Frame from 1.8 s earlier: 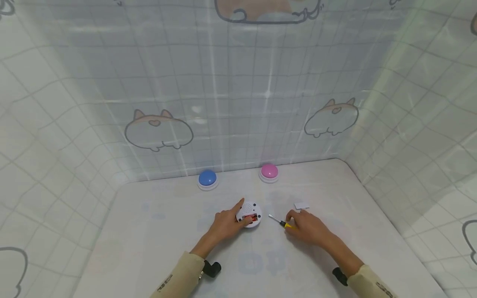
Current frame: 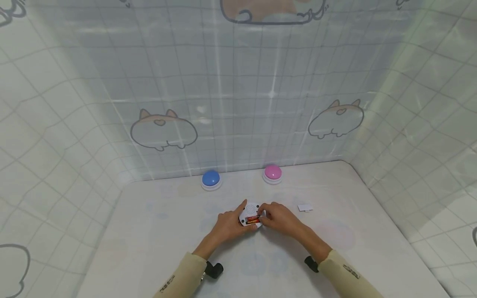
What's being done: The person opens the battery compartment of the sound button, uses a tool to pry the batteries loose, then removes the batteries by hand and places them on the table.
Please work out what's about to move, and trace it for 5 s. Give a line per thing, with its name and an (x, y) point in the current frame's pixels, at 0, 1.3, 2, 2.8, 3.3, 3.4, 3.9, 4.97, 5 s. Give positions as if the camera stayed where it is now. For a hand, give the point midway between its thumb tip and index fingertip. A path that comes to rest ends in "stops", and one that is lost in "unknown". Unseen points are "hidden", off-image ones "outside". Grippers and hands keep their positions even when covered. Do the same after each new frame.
red battery: (253, 218) (269, 215) (285, 215) (304, 211) (318, 208) (320, 208) (322, 208) hidden hidden
right hand: (253, 219) (268, 218) (285, 218) (306, 214) (319, 211) (321, 211) (324, 210) (293, 211) (290, 211)

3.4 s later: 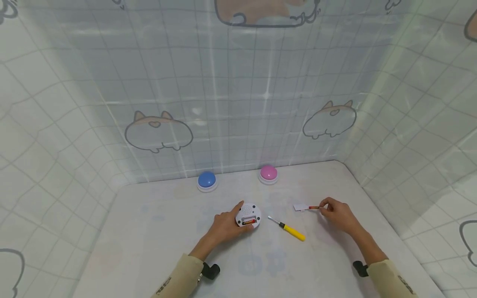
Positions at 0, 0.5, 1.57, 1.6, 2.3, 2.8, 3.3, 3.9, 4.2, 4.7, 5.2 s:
white round sound button: (248, 215) (248, 216) (248, 217) (248, 217) (248, 216) (248, 217) (245, 216) (224, 215) (213, 215) (191, 216) (179, 219)
red battery: (250, 222) (250, 222) (250, 222) (250, 222) (249, 223) (249, 223) (260, 219) (296, 218) (310, 220) (320, 220) (321, 219)
left hand: (242, 216) (242, 216) (242, 217) (242, 218) (242, 219) (242, 219) (239, 220) (218, 219) (204, 218) (183, 220) (170, 223)
right hand: (316, 210) (319, 209) (289, 210) (286, 211) (247, 226) (246, 226) (259, 222) (295, 222) (309, 222) (318, 222) (321, 221)

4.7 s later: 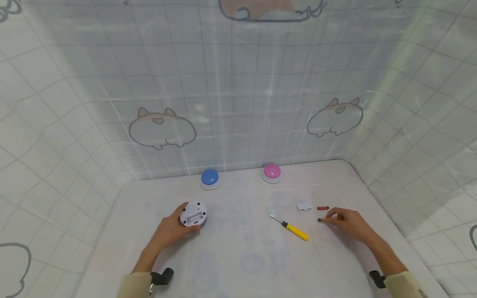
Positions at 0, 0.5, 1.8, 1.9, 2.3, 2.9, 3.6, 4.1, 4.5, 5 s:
white round sound button: (193, 214) (181, 216) stops
left hand: (185, 217) (172, 220) (214, 185) (223, 184) (244, 180) (250, 181) stops
right hand: (322, 222) (325, 221) (300, 199) (295, 196) (282, 187) (275, 179) (271, 176) (269, 177) (269, 179) (264, 182)

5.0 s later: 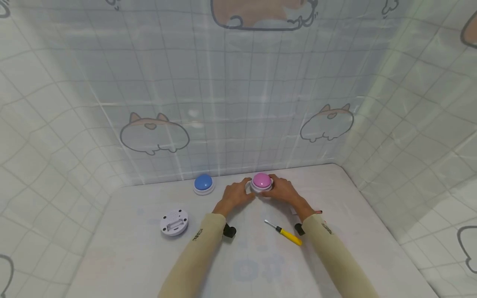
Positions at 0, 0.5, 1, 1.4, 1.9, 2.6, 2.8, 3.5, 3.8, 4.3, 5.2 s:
pink sound button with white base: (261, 182) (257, 189) (251, 199) (246, 207) (246, 209) (242, 212) (242, 212) (242, 217) (240, 221) (241, 227) (241, 231)
white battery cover: hidden hidden hidden hidden hidden (241, 217) (240, 218) (245, 221) (244, 226) (243, 233) (243, 237)
left hand: (247, 188) (243, 194) (237, 206) (232, 217) (230, 221) (224, 215) (224, 214) (231, 220) (232, 224) (230, 229) (235, 235)
right hand: (258, 187) (254, 193) (248, 205) (245, 211) (245, 214) (244, 216) (243, 216) (239, 216) (241, 221) (243, 223) (242, 228)

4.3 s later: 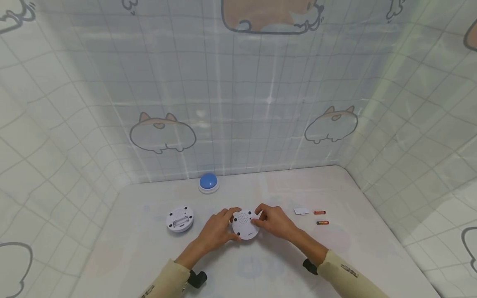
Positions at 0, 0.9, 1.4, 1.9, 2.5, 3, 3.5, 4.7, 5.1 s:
right hand: (248, 221) (247, 226) (247, 226) (244, 233) (243, 239) (242, 241) (242, 241) (244, 242) (248, 238)

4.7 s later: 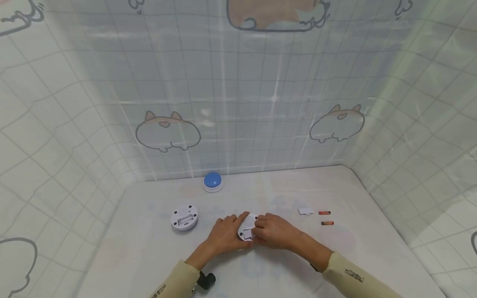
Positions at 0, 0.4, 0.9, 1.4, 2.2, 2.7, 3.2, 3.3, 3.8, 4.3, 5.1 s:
yellow-handled screwdriver: hidden hidden hidden (292, 232) (292, 232) (292, 232) (292, 232) (292, 232) (289, 228) (279, 227) (274, 225)
white battery cover: (249, 234) (255, 232) (280, 225) (306, 219) (306, 221) (308, 222) hidden hidden hidden hidden hidden
right hand: (247, 241) (251, 237) (270, 228) (296, 223) (307, 229) (307, 230) (298, 232) (293, 235) (285, 234) (273, 231) (268, 231)

